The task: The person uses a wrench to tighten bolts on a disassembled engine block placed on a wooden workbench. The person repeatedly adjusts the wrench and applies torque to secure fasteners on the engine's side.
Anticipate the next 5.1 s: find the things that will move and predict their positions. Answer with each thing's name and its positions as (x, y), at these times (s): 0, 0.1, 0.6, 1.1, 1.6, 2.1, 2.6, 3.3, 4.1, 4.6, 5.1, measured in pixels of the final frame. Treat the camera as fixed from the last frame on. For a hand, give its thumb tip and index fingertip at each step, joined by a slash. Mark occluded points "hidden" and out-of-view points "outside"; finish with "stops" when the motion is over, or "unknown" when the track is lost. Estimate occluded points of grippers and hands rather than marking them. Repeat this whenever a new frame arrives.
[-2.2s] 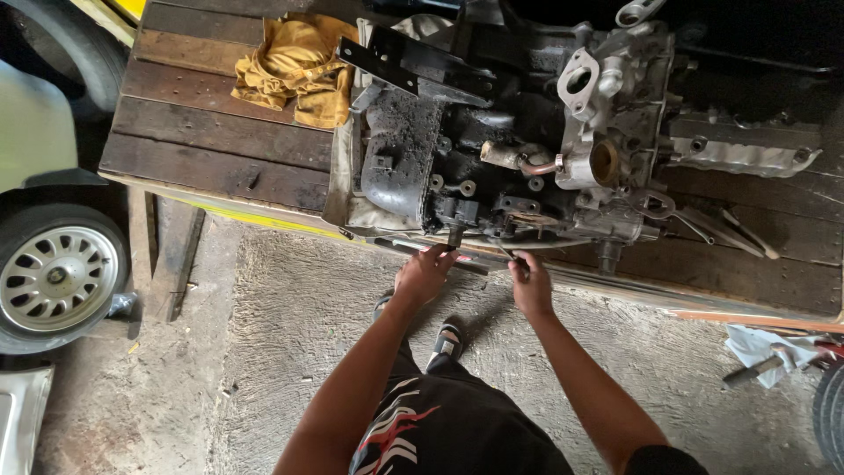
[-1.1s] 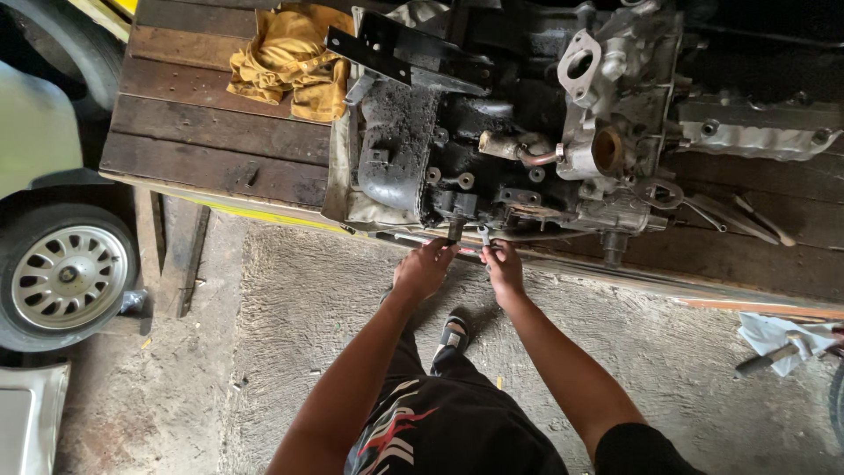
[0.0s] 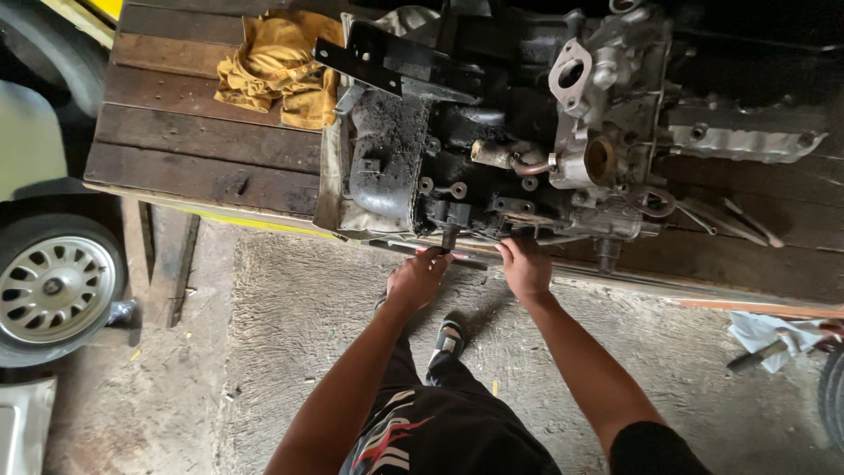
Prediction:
silver combination wrench: (493, 240) (495, 240) (520, 251) (489, 263) (481, 249) (481, 248) (483, 247) (490, 242) (509, 261) (479, 247) (486, 243)
right hand: (498, 244)/(505, 242) (501, 245)/(508, 244) (521, 254)/(519, 251) (487, 265)/(488, 266) (479, 253)/(482, 253) (478, 254)/(481, 253) (479, 251)/(482, 248) (487, 244)/(487, 243) (508, 270)/(507, 266) (478, 251)/(480, 247) (483, 247)/(485, 241)

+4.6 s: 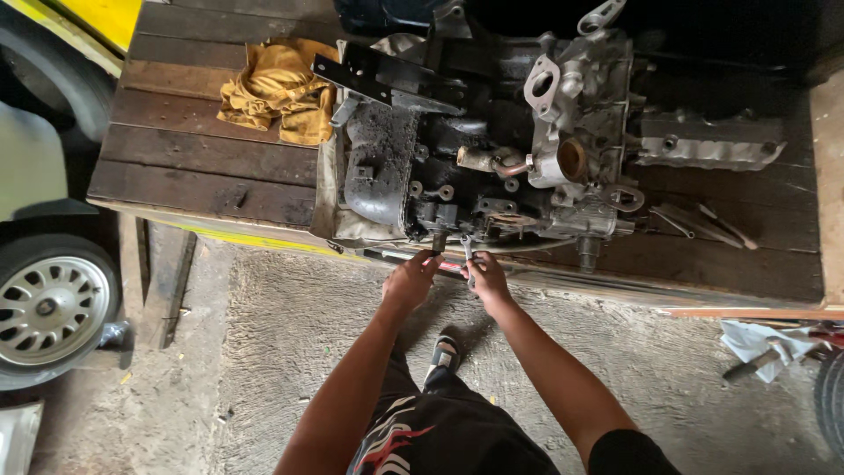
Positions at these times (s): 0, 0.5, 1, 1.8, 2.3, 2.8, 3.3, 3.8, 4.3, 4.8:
silver combination wrench: (470, 257) (476, 254) (464, 255) (489, 250) (487, 281) (475, 258) (477, 256) stops
right hand: (468, 261)/(470, 257) (473, 257)/(475, 252) (461, 255)/(457, 254) (498, 262)/(502, 256) (488, 283)/(491, 286) (476, 260)/(475, 263) (476, 256)/(474, 257) (477, 259)/(476, 259) (472, 255)/(472, 256) (479, 254)/(483, 257)

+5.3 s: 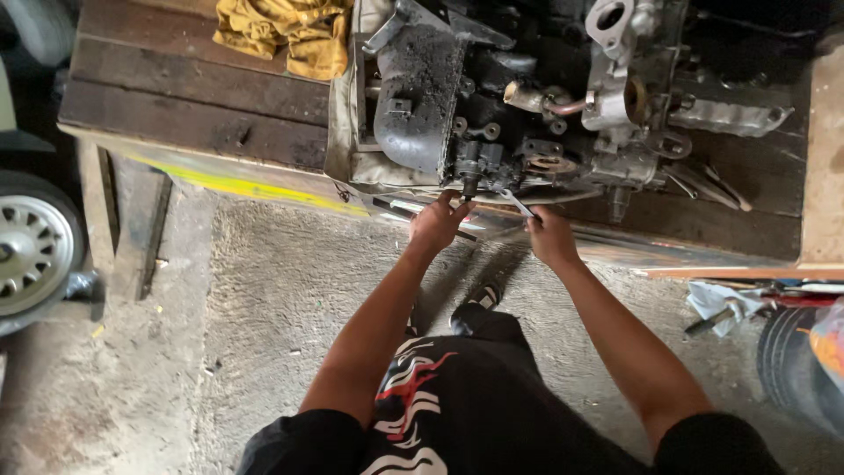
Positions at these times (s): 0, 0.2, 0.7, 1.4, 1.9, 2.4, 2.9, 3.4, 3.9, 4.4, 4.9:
silver combination wrench: (521, 207) (526, 213) (501, 206) (507, 197) (517, 201) (517, 204) (500, 201) (497, 199) (489, 192) (525, 173) (573, 226)
left hand: (473, 203)/(456, 194) (470, 201)/(459, 189) (471, 204)/(458, 191) (473, 204)/(458, 194) (470, 203)/(455, 194) (470, 202)/(455, 193) (471, 204)/(456, 197) (469, 205)/(454, 200) (468, 203)/(453, 200) (472, 203)/(455, 202) (470, 217)/(466, 215)
right hand: (529, 216)/(527, 214) (526, 222)/(522, 222) (488, 210)/(486, 210) (491, 206)/(493, 197) (505, 211)/(503, 204) (511, 212)/(511, 212) (484, 209)/(486, 204) (481, 208)/(482, 202) (473, 206)/(466, 204) (510, 194)/(519, 193) (554, 244)/(550, 247)

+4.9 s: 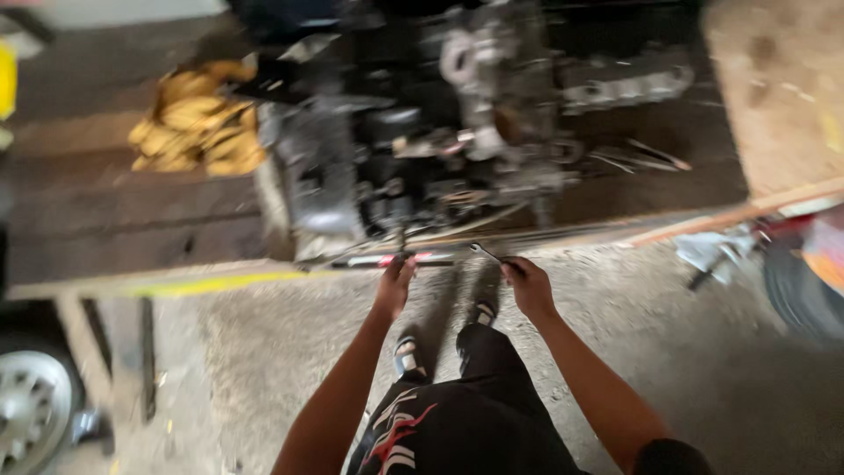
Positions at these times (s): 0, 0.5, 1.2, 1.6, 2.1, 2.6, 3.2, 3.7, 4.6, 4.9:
silver combination wrench: (492, 257) (614, 222) (588, 194) (590, 202) stops
silver combination wrench: (613, 162) (613, 162) (613, 162) (596, 178) (569, 228) (482, 266) (405, 259) (411, 250) (416, 233) (414, 232)
left hand: (414, 261)/(415, 258) (470, 275)/(468, 266) (466, 297)/(459, 295) (476, 286)/(470, 283) (493, 272)/(478, 263) (421, 288)/(416, 277) (386, 260)/(385, 261) (391, 261)/(382, 260) (394, 264)/(386, 266) (394, 263)/(389, 265)
right hand: (504, 266)/(502, 270) (593, 243)/(594, 235) (576, 215)/(585, 204) (587, 210)/(589, 208) (546, 245)/(539, 246) (479, 272)/(470, 264) (427, 266)/(431, 264) (424, 258)/(428, 256) (439, 246)/(443, 241) (446, 241)/(451, 237)

